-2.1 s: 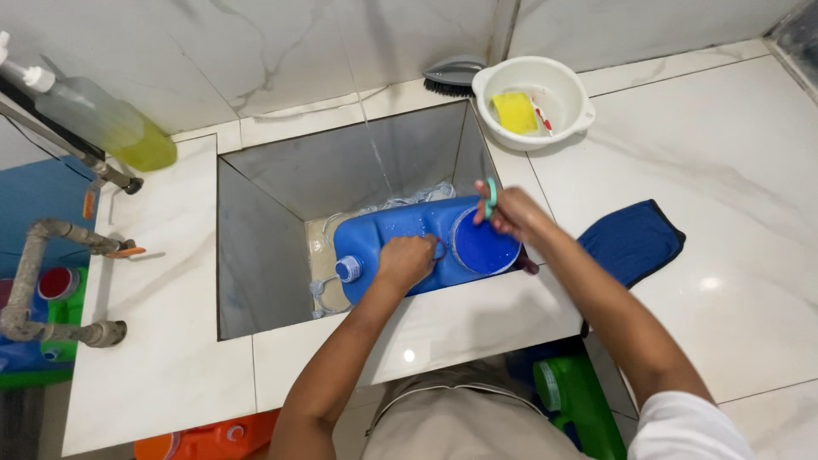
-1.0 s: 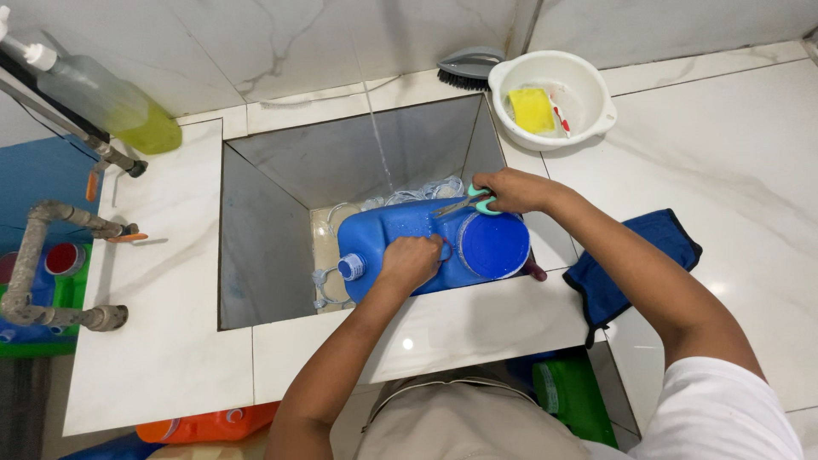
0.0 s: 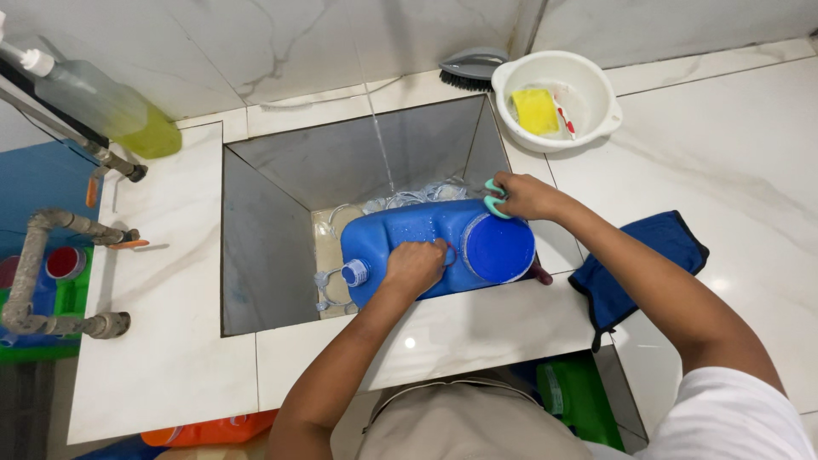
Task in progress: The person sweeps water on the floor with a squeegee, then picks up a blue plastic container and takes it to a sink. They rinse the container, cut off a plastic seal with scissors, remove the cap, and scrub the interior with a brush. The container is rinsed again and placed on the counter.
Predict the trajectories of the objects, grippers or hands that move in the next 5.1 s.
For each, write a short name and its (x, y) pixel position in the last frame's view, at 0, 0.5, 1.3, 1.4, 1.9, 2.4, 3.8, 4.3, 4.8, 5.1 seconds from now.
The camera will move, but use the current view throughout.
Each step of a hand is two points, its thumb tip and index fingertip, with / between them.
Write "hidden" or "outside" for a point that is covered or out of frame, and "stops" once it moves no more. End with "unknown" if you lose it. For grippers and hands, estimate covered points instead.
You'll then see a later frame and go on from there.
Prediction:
blue plastic water container: (424, 245) (422, 247) (365, 214) (366, 214) (371, 213) (366, 211) (361, 218) (366, 217) (372, 214) (374, 214)
scissors with mint green handles: (493, 198) (496, 180) (435, 200) (429, 215) (424, 213) (433, 224) (454, 222) (438, 221) (455, 186) (411, 211)
left hand: (438, 257)/(434, 254) (431, 255)/(425, 253) (348, 163)/(345, 165) (346, 156)/(344, 160) (357, 164)/(354, 164) (351, 162)/(349, 165) (339, 168)/(339, 170) (351, 167)/(350, 168) (361, 170)/(358, 171) (367, 169)/(367, 171)
right hand: (496, 205)/(499, 191) (509, 187)/(509, 173) (433, 186)/(434, 212) (434, 205)/(434, 239) (433, 198)/(427, 234) (445, 211)/(440, 256) (467, 207)/(447, 250) (454, 207)/(441, 250) (442, 200)/(441, 209) (428, 221)/(425, 201)

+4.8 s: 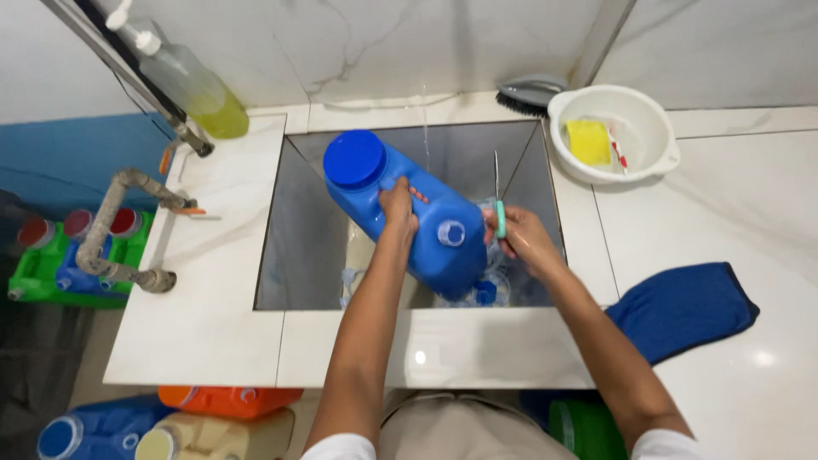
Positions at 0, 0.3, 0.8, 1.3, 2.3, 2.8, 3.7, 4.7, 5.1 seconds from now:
scissors with mint green handles: (498, 204) (452, 222) (448, 231) (447, 235) (444, 233) (446, 211) (436, 224) (457, 221) (447, 239)
left hand: (408, 177)/(405, 177) (414, 177)/(413, 178) (423, 182)/(423, 185) (422, 181)/(421, 183) (424, 178)/(423, 181) (419, 185)/(420, 188) stops
right hand: (484, 216)/(481, 224) (467, 234)/(467, 214) (465, 237)/(461, 223) (465, 240)/(458, 223) (465, 237)/(460, 224) (460, 224)/(453, 209) (452, 228)/(449, 215) (471, 232)/(461, 222) (464, 242)/(461, 227)

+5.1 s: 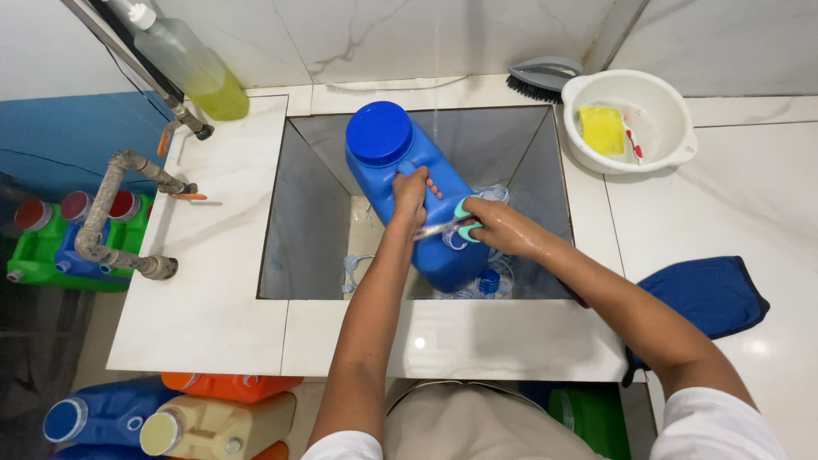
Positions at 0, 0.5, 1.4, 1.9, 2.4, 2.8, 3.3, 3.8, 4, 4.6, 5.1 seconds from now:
blue plastic water container: (418, 204) (419, 204) (423, 213) (418, 207) (397, 212) (372, 242) (376, 256) (376, 256) (376, 256) (382, 242) (390, 205)
scissors with mint green handles: (452, 225) (454, 203) (479, 178) (484, 182) (508, 173) (374, 201) (407, 189) (357, 98) (490, 165) (588, 229) (606, 228)
small clear plastic seal: (454, 240) (454, 240) (454, 240) (454, 240) (454, 240) (454, 240) (454, 240) (454, 240) (454, 240) (454, 240) (342, 113)
orange valve handle: (164, 142) (164, 142) (164, 142) (164, 142) (164, 142) (164, 142) (167, 133) (164, 136) (161, 136) (150, 131) (150, 131)
left hand: (429, 170)/(427, 171) (432, 171)/(433, 175) (428, 161)/(435, 165) (418, 157)/(425, 162) (369, 164)/(380, 166) (346, 222)/(370, 243) (179, 108)/(155, 113) (177, 117)/(168, 127) (191, 118)/(168, 128) (388, 228)/(388, 208) (383, 152)/(371, 139)
right hand: (471, 229)/(468, 213) (467, 215)/(472, 201) (502, 190)/(502, 173) (505, 194)/(506, 176) (493, 175)/(498, 169) (395, 212)/(411, 188) (424, 198)/(438, 195) (394, 116)/(414, 134) (502, 164)/(525, 179) (570, 188)/(571, 183) (361, 89)/(360, 97)

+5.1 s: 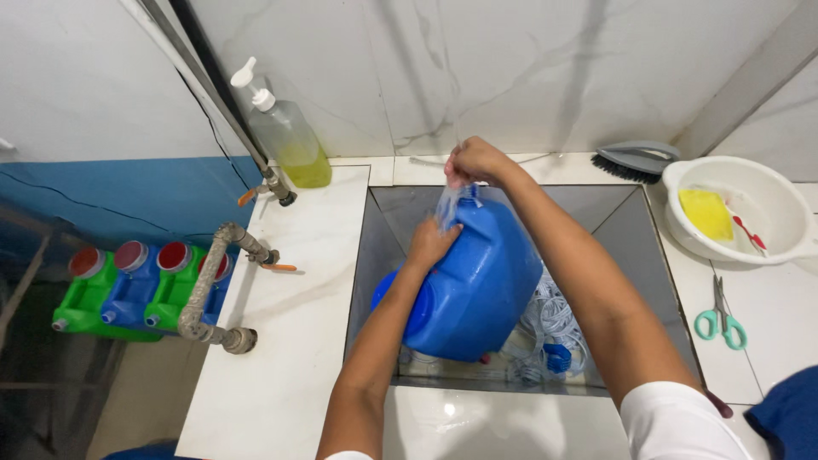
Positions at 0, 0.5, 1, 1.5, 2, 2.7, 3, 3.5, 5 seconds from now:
blue plastic water container: (470, 275) (489, 273) (465, 300) (461, 325) (461, 325) (461, 325) (461, 325) (461, 325) (491, 285)
small blue spout cap: (470, 192) (540, 200) (511, 185) (446, 193) (461, 193) (449, 207) (434, 207) (442, 210) hidden
small clear plastic seal: (454, 192) (483, 189) (512, 186) (443, 195) (446, 200) (450, 208) (439, 213) (463, 201) (433, 164)
left hand: (465, 221)/(450, 207) (509, 238)/(496, 221) (466, 305)/(460, 289) (433, 198)/(431, 201) (459, 167)/(464, 180) (449, 179)/(453, 183) (424, 180)/(439, 189) (438, 185)/(442, 194) (544, 268)/(517, 268)
right hand: (448, 160)/(445, 168) (521, 204)/(549, 199) (499, 195)/(495, 182) (434, 204)/(429, 191) (456, 183)/(455, 184) (447, 195)/(448, 199) (439, 206)/(442, 212) (472, 197)/(469, 195) (556, 264)/(574, 264)

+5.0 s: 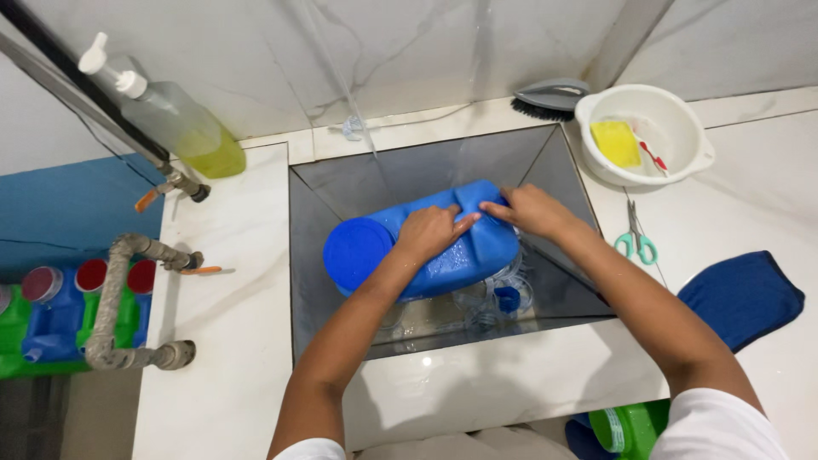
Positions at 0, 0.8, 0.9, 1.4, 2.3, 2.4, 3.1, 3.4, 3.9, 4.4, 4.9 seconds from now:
blue plastic water container: (428, 243) (448, 231) (451, 230) (463, 228) (457, 229) (454, 232) (447, 235) (457, 233) (446, 235) (426, 254) (420, 254)
large blue screw cap: (358, 253) (358, 253) (358, 253) (358, 253) (476, 145) (484, 151) (497, 207) (509, 178) (486, 174) (429, 169) (259, 239)
small blue spout cap: hidden (550, 214) (552, 222) (570, 246) hidden hidden (351, 231) stops
left hand: (475, 218)/(452, 221) (502, 196)/(477, 213) (502, 196)/(479, 212) (516, 204)/(499, 211) (442, 219)/(435, 199) (441, 215)/(436, 196) (426, 206)/(432, 193) (438, 203)/(439, 193) (421, 205)/(423, 196) (384, 231)/(395, 214) (391, 252)/(385, 240)
right hand: (487, 211)/(504, 208) (538, 198)/(541, 217) (544, 205)/(548, 231) (541, 238)/(549, 225) (441, 155)/(471, 122) (447, 157)/(475, 125) (473, 229)/(464, 211) (454, 185)/(466, 180) (473, 221)/(453, 167) (432, 150)/(416, 150) (265, 205)/(264, 193)

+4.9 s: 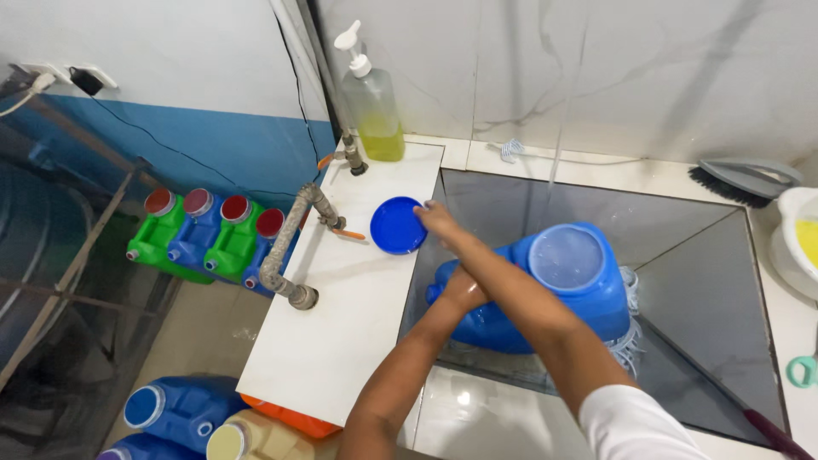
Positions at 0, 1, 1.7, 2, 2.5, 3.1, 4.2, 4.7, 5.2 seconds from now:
blue plastic water container: (537, 291) (531, 294) (551, 293) (548, 292) (542, 291) (534, 291) (543, 290) (528, 295) (510, 323)
left hand: (508, 279)/(504, 265) (503, 274)/(491, 257) (554, 276)/(536, 250) (548, 281)/(527, 258) (540, 280)/(519, 259) (529, 278)/(506, 259) (544, 267)/(517, 254) (529, 251)/(525, 242) (515, 298)/(515, 290)
right hand: (413, 197)/(413, 186) outside (596, 242)/(583, 229) (587, 247)/(580, 235) (581, 245)/(572, 235) (566, 240)/(559, 232) (575, 229)/(566, 221) (540, 246)/(538, 240) (530, 309)/(527, 298)

